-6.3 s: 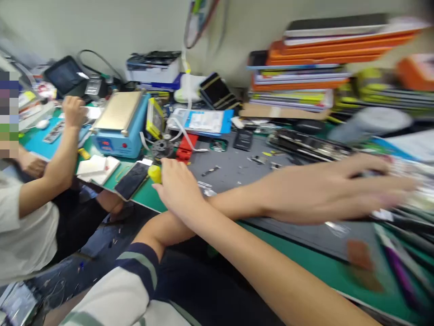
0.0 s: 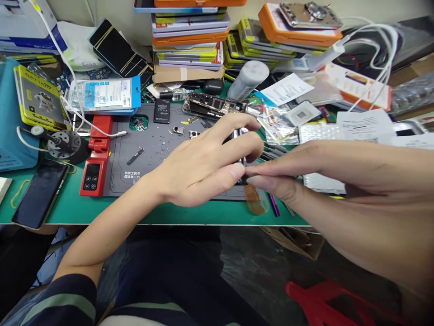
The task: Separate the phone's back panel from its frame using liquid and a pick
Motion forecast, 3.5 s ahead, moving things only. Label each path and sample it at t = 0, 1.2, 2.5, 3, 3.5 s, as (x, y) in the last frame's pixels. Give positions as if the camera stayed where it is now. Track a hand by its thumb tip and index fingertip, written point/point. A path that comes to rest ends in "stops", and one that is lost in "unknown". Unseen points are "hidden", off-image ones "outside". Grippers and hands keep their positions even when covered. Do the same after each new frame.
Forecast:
smartphone with exposed internals: (239, 152) (218, 166) (212, 164) (221, 168) (222, 173)
left hand: (257, 184)/(252, 164) (215, 194)/(256, 150) (211, 197)/(225, 156) (222, 203)/(233, 156) (225, 205)/(235, 157)
right hand: (261, 175)/(253, 179) (253, 174)/(233, 190) (233, 204)/(230, 208) (225, 190)/(224, 186) (255, 196)/(246, 195)

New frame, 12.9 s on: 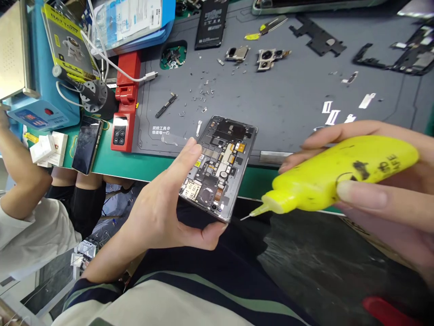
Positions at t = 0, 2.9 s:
smartphone with exposed internals: (218, 168) (227, 162)
left hand: (224, 231)/(198, 150) (233, 223)/(223, 155)

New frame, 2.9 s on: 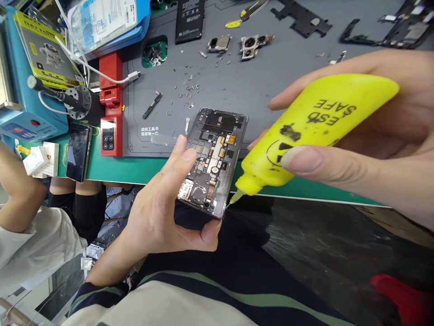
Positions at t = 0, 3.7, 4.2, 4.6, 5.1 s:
smartphone with exposed internals: (212, 163) (214, 157) (208, 157) (211, 157) (221, 155)
yellow needle-tip squeeze bottle: hidden (361, 114) (347, 105) (336, 98) (347, 98)
left hand: (226, 223)/(200, 160) (219, 218)/(199, 137) (205, 209)/(183, 137) (208, 208)/(189, 129) (230, 212)/(199, 135)

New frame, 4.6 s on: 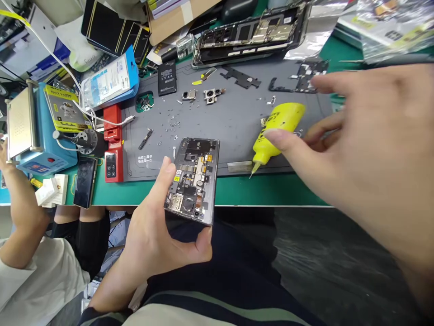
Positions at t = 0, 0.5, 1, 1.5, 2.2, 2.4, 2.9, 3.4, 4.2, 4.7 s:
smartphone with exposed internals: (193, 180) (199, 178) (199, 177) (199, 176) (202, 173) (204, 172) (204, 168) stops
left hand: (200, 223)/(170, 165) (218, 225)/(177, 168) (219, 224)/(176, 168) (216, 222)/(181, 167) (220, 221)/(188, 176) (222, 224)/(189, 177) (218, 219)/(188, 173) (220, 216)/(183, 173) (220, 216)/(182, 177) (211, 214)/(179, 176)
right hand: (259, 142)/(304, 95) (226, 226)/(228, 212) (223, 222)/(212, 205) (226, 217)/(229, 199) (218, 208)/(219, 175) (217, 216)/(214, 172) (209, 205)/(215, 163) (214, 208)/(215, 169) (216, 203)/(219, 170) unknown

